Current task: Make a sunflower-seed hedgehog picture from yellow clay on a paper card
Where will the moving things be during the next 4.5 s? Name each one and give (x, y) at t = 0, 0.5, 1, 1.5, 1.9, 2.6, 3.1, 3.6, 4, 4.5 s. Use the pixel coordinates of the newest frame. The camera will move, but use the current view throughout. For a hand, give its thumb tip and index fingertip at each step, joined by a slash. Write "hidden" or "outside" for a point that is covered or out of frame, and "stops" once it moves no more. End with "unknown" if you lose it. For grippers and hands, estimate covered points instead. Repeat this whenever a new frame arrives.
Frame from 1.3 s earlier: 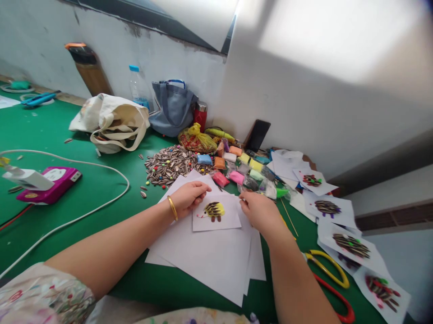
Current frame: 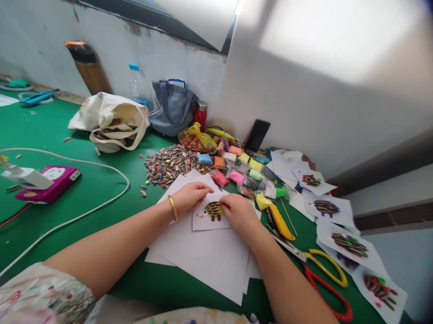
handful of sunflower seeds: hidden hidden hidden hidden hidden hidden (198, 197) (200, 201) (202, 202) (205, 204)
left hand: (212, 191)/(213, 193) (210, 191)/(214, 192) (210, 192)/(214, 194) (205, 202)/(214, 202) (205, 202)/(214, 202) (206, 203)/(214, 203) (207, 180)/(215, 193) (197, 181)/(210, 185) (197, 181)/(213, 185) (200, 182)/(218, 188)
right hand: (223, 205)/(219, 207) (220, 204)/(217, 206) (224, 204)/(222, 204) (223, 204)/(222, 207) (222, 204)/(221, 207) (221, 204)/(221, 208) (224, 200)/(221, 201) (214, 207)/(213, 197) stops

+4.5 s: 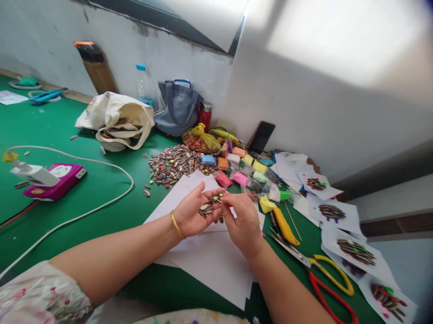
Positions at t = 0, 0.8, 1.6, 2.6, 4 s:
handful of sunflower seeds: (209, 205) (209, 215) hidden hidden hidden
left hand: (205, 183)/(223, 190) (210, 185)/(233, 196) (227, 198)/(219, 204) (212, 202)/(220, 202) (212, 203)/(220, 206)
right hand: (225, 205)/(220, 202) (218, 208)/(214, 210) (229, 202)/(227, 202) (229, 203)/(228, 205) (227, 204)/(226, 207)

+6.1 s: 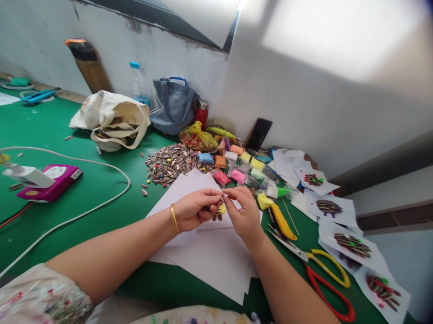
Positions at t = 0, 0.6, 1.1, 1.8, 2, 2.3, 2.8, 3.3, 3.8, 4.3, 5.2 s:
striped sunflower seed: (223, 194) (228, 198) (226, 205) (223, 205) (223, 205) (222, 204) (222, 205) hidden hidden hidden hidden
striped sunflower seed: hidden hidden hidden hidden hidden hidden hidden hidden (205, 209) (226, 191) (225, 204)
left hand: (224, 199)/(224, 198) (214, 187)/(217, 192) (206, 195)/(215, 195) (207, 195)/(215, 196) (207, 196)/(216, 196) (208, 196)/(216, 196) (208, 196)/(216, 196) (208, 183)/(213, 182) (199, 179)/(214, 182) (201, 177)/(207, 180) (211, 185)/(213, 191)
right hand: (227, 198)/(222, 193) (232, 198)/(231, 202) (229, 204)/(230, 208) (226, 205)/(226, 208) (225, 205)/(225, 208) (224, 205)/(225, 207) (224, 205)/(225, 207) (226, 198)/(227, 201) (210, 211)/(207, 204) (235, 196)/(230, 195) (228, 204)/(227, 208)

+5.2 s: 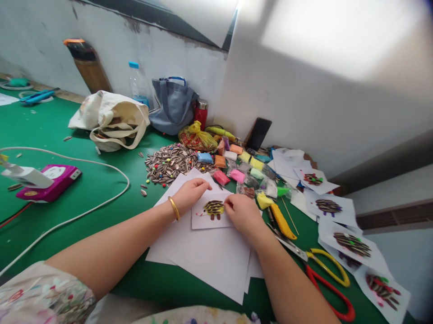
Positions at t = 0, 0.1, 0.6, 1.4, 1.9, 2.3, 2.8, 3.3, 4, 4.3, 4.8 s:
handful of sunflower seeds: hidden hidden hidden hidden hidden hidden hidden hidden (205, 194) (208, 200) (209, 206)
left hand: (210, 185)/(212, 190) (211, 186)/(213, 191) (211, 186)/(213, 191) (212, 187)/(213, 192) (211, 187)/(213, 192) (211, 187)/(213, 192) (211, 187)/(213, 192) (210, 184)/(212, 189) (197, 174)/(216, 181) (200, 176)/(221, 185) (222, 196)/(223, 199)
right hand: (228, 204)/(226, 208) (227, 204)/(227, 208) (228, 205)/(226, 206) (226, 204)/(221, 205) (226, 204)/(222, 205) (225, 203)/(220, 202) (225, 204)/(221, 205) (223, 202)/(224, 201) (219, 202)/(217, 200) (215, 205)/(213, 199) (230, 196)/(224, 197)

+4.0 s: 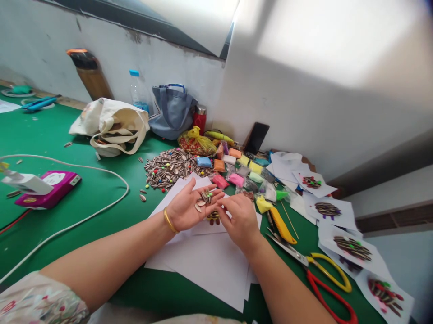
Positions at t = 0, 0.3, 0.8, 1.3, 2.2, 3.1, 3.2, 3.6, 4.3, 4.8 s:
handful of sunflower seeds: (204, 199) (207, 205) (209, 212) hidden hidden hidden hidden hidden hidden hidden
striped sunflower seed: hidden hidden (222, 202) (220, 203) (222, 201) (224, 213) (224, 213) (221, 213) stops
left hand: (196, 179)/(215, 186) (200, 181)/(220, 190) (222, 201)/(222, 204) (223, 204)/(218, 208) (224, 202)/(220, 203) (212, 189)/(206, 192) stops
right hand: (219, 207)/(217, 205) (214, 210)/(212, 204) (229, 201)/(223, 202) (224, 205)/(221, 204) (223, 205)/(226, 197) (229, 214)/(225, 217) (228, 214)/(224, 217) (226, 214)/(221, 217) stops

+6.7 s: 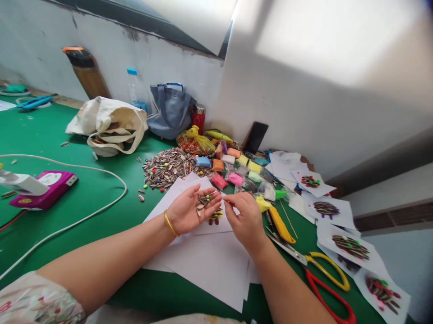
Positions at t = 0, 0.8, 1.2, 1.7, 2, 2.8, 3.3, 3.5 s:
handful of sunflower seeds: (203, 202) (208, 208) (205, 216) (207, 210) (206, 212) (204, 218) (211, 213) (206, 212)
left hand: (202, 187)/(212, 189) (204, 187)/(223, 194) (204, 188)/(224, 195) (210, 193)/(220, 198) (219, 202)/(218, 205) (208, 189)/(225, 198) (218, 201)/(220, 206) (219, 201)/(214, 208)
right hand: (227, 203)/(222, 200) (224, 204)/(218, 200) (208, 212)/(202, 206) (222, 204)/(216, 202) (224, 203)/(220, 202) (209, 212)/(203, 209) (227, 202)/(225, 205) (225, 203)/(224, 202)

